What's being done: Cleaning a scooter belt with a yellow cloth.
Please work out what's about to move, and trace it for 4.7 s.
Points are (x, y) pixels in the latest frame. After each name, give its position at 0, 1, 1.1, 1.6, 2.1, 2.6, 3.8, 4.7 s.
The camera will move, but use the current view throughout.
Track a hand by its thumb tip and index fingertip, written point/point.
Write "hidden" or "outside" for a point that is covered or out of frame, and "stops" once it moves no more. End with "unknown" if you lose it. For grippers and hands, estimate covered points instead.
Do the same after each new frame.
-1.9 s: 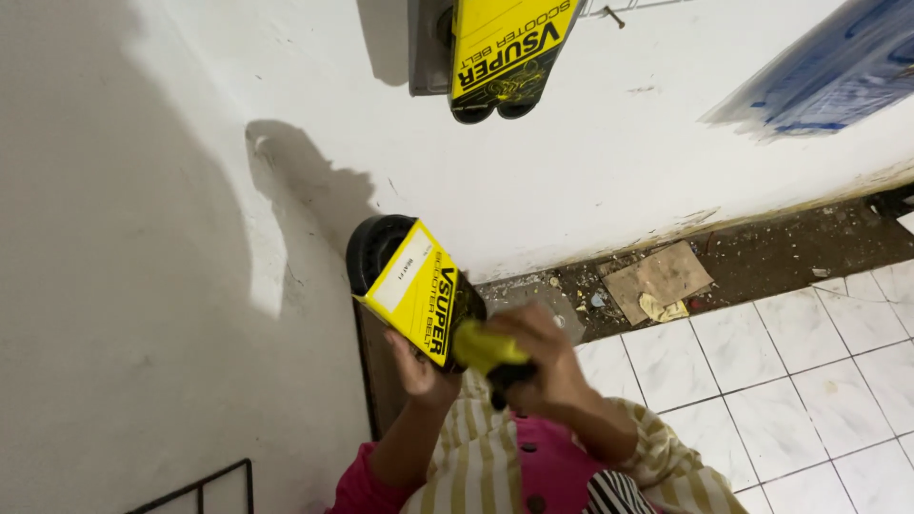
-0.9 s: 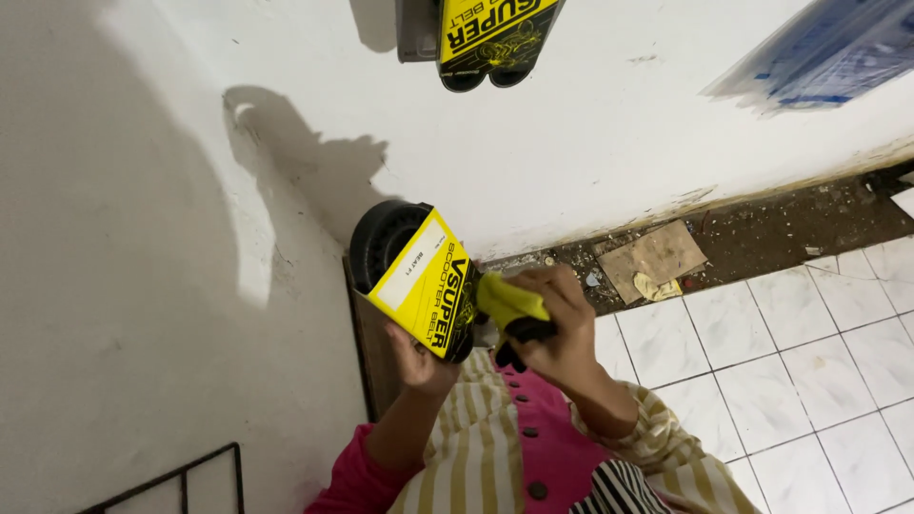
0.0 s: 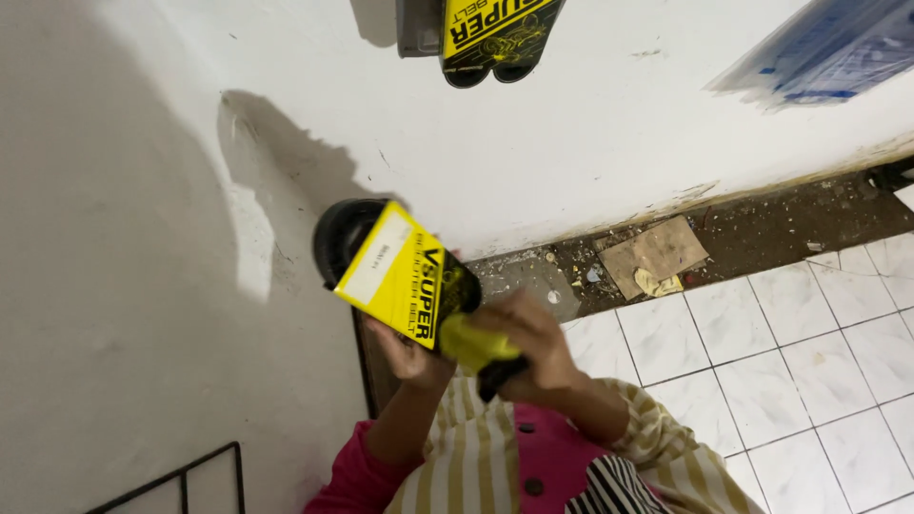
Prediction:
black scooter belt in yellow sleeve: (397, 276) (427, 271) (428, 270) (441, 274) (443, 275) (451, 279) (478, 308) (467, 279)
yellow cloth with black edge: (480, 350) (466, 379) (478, 354) (510, 303) (497, 335) (511, 317) (552, 268) (506, 333)
left hand: (385, 325)/(372, 293) (399, 329)/(407, 297) (395, 325)/(411, 295) (406, 316)/(439, 285) (404, 319)/(439, 281) (412, 319)/(452, 291) (439, 332)/(461, 295) (447, 325)/(459, 300)
right hand: (467, 367)/(466, 317) (453, 380)/(459, 350) (470, 372)/(466, 340) (503, 329)/(508, 276) (503, 374)/(491, 319) (512, 358)/(513, 280) (545, 271)/(551, 233) (467, 330)/(510, 313)

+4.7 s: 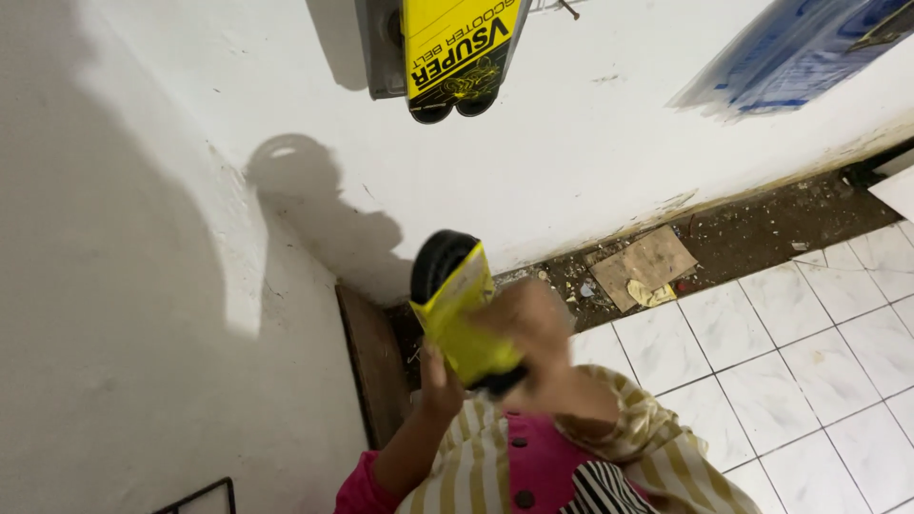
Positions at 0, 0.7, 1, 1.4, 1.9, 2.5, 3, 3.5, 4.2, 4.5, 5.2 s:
black scooter belt in yellow sleeve: (454, 304) (459, 320) (454, 294) (459, 290) (462, 294) (466, 301) (464, 299) (463, 298) (469, 318) (467, 295) (464, 315)
yellow cloth with black edge: (480, 351) (508, 290) (464, 360) (470, 363) (464, 373) (488, 332) (489, 325) (483, 347) (528, 281) (479, 359) (520, 279)
left hand: (437, 351)/(448, 326) (438, 347)/(458, 311) (434, 348)/(453, 319) (441, 342)/(462, 320) (439, 344)/(468, 312) (448, 346)/(465, 306) (446, 343)/(465, 308) (445, 342)/(473, 324) (450, 341)/(468, 293) (456, 354)/(464, 319) (441, 340)/(467, 303)
right hand: (443, 351)/(482, 332) (514, 326)/(496, 255) (467, 405)/(452, 331) (441, 374)/(455, 337) (447, 377)/(449, 348) (503, 375)/(488, 311) (508, 364)/(488, 311) (467, 373)/(471, 320) (508, 284)/(523, 257) (470, 381)/(472, 341) (501, 306)/(512, 251)

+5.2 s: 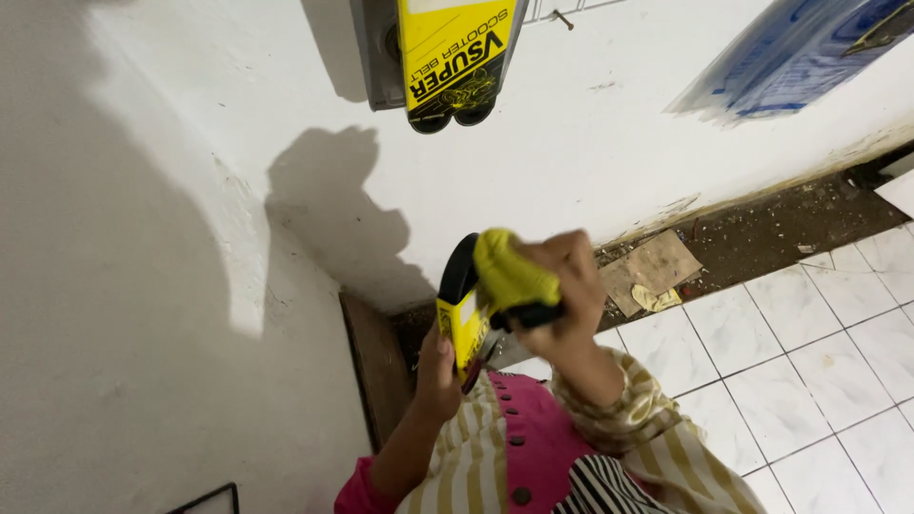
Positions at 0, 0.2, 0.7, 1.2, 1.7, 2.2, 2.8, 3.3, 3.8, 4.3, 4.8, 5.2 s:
black scooter belt in yellow sleeve: (464, 316) (466, 296) (445, 314) (463, 320) (467, 318) (467, 308) (451, 298) (449, 298) (454, 314) (459, 321) (435, 321) (412, 318)
yellow cloth with black edge: (516, 277) (465, 367) (512, 291) (517, 282) (519, 280) (498, 326) (461, 372) (466, 365) (494, 332) (513, 290) (501, 309) (469, 416)
left hand: (442, 340)/(467, 305) (439, 341)/(463, 298) (414, 348)/(443, 317) (445, 346)/(467, 304) (443, 342)/(465, 302) (474, 376)/(456, 331) (431, 362)/(455, 338) (433, 355)/(451, 334) (426, 348)/(452, 326) (414, 348)/(446, 327) (426, 364)/(430, 331) (385, 369)/(411, 321)
right hand: (497, 303)/(507, 250) (473, 406)/(451, 344) (496, 288)/(507, 258) (508, 290)/(514, 251) (506, 290)/(513, 247) (498, 362)/(492, 295) (463, 404)/(453, 343) (476, 396)/(465, 362) (493, 370)/(487, 317) (498, 302)/(507, 262) (486, 314)/(492, 280) (463, 426)/(448, 401)

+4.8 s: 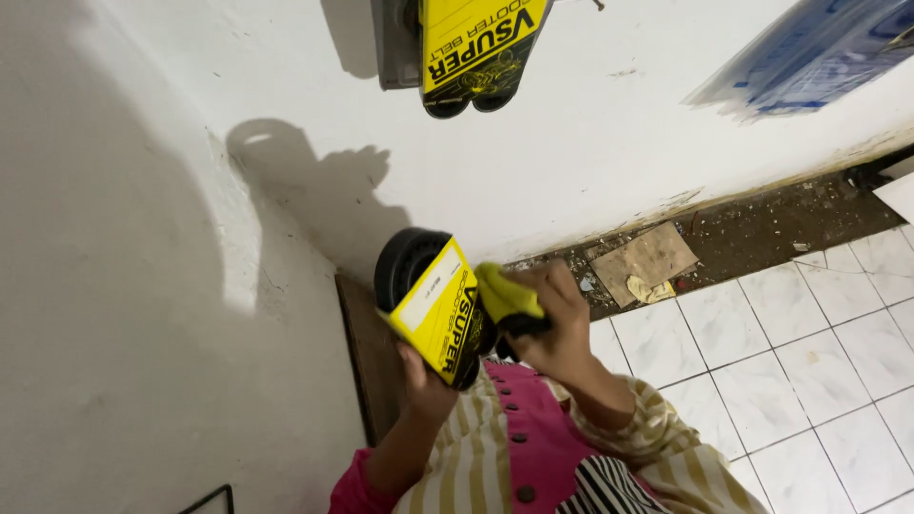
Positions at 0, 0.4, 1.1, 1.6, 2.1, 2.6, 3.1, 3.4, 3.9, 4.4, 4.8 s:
black scooter belt in yellow sleeve: (436, 307) (412, 303) (408, 298) (431, 291) (438, 276) (474, 291) (483, 292) (463, 284) (507, 343) (521, 370) (524, 384)
yellow cloth with black edge: (510, 301) (473, 410) (489, 386) (540, 300) (520, 384) (547, 305) (551, 310) (514, 393) (600, 280) (593, 282) (583, 294)
left hand: (425, 350)/(430, 317) (382, 355)/(411, 306) (374, 339)/(391, 306) (401, 316)/(425, 271) (428, 298)/(402, 258) (487, 321)/(443, 262) (489, 319)/(452, 258) (463, 312)/(414, 255) (503, 379)/(492, 296) (509, 407)/(511, 315) (505, 417)/(517, 325)
right hand: (494, 305)/(503, 271) (466, 420)/(451, 394) (480, 397)/(466, 354) (533, 306)/(536, 273) (503, 392)/(500, 361) (541, 334)/(537, 268) (547, 342)/(544, 288) (519, 421)/(501, 368) (587, 305)/(585, 254) (592, 306)/(561, 266) (594, 314)/(543, 285)

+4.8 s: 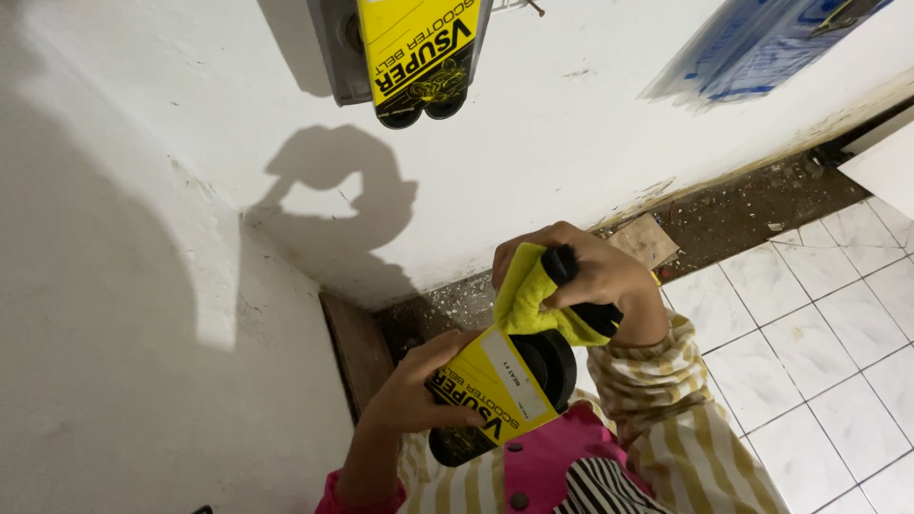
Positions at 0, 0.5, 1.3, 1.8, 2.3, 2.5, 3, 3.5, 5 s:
black scooter belt in yellow sleeve: (500, 391) (499, 398) (456, 337) (484, 381) (502, 386) (494, 375) (451, 319) (452, 322) (470, 338)
yellow cloth with black edge: (544, 296) (532, 299) (547, 297) (528, 286) (561, 291) (568, 291) (525, 342) (522, 316) (550, 292)
left hand: (485, 426)/(488, 333) (480, 433)/(488, 343) (446, 364)/(423, 304) (473, 412)/(469, 340) (488, 409)/(493, 339) (482, 397)/(476, 321) (452, 342)/(409, 296) (455, 341)/(419, 292) (472, 358)/(443, 295)
right hand: (556, 315)/(505, 292) (536, 314)/(493, 305) (536, 320)/(530, 273) (511, 314)/(506, 272) (565, 312)/(536, 284) (562, 318)/(543, 275) (526, 389)/(516, 323) (510, 334)/(515, 286) (537, 317)/(538, 258)

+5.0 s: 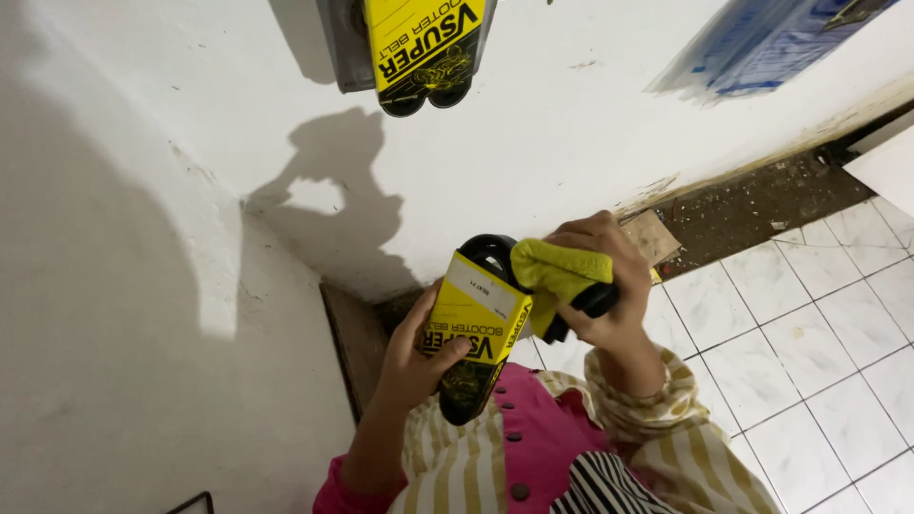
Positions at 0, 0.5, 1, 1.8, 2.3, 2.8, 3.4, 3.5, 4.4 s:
black scooter belt in yellow sleeve: (476, 324) (486, 337) (513, 391) (507, 372) (471, 325) (406, 289) (426, 276) (426, 276) (430, 294)
yellow cloth with black edge: (561, 278) (573, 266) (559, 299) (584, 286) (576, 321) (474, 397) (465, 379) (467, 373) (573, 335)
left hand: (477, 344)/(450, 279) (486, 367)/(470, 294) (495, 411)/(509, 336) (490, 387)/(494, 320) (468, 341)/(442, 287) (391, 306)/(386, 283) (412, 293)/(425, 287) (409, 284)/(415, 280) (416, 328)/(435, 301)
right hand: (548, 304)/(550, 245) (553, 274)/(557, 243) (562, 322)/(520, 295) (581, 319)/(560, 281) (569, 371)/(562, 293) (466, 404)/(457, 390) (470, 397)/(451, 373) (488, 394)/(450, 359) (556, 339)/(565, 303)

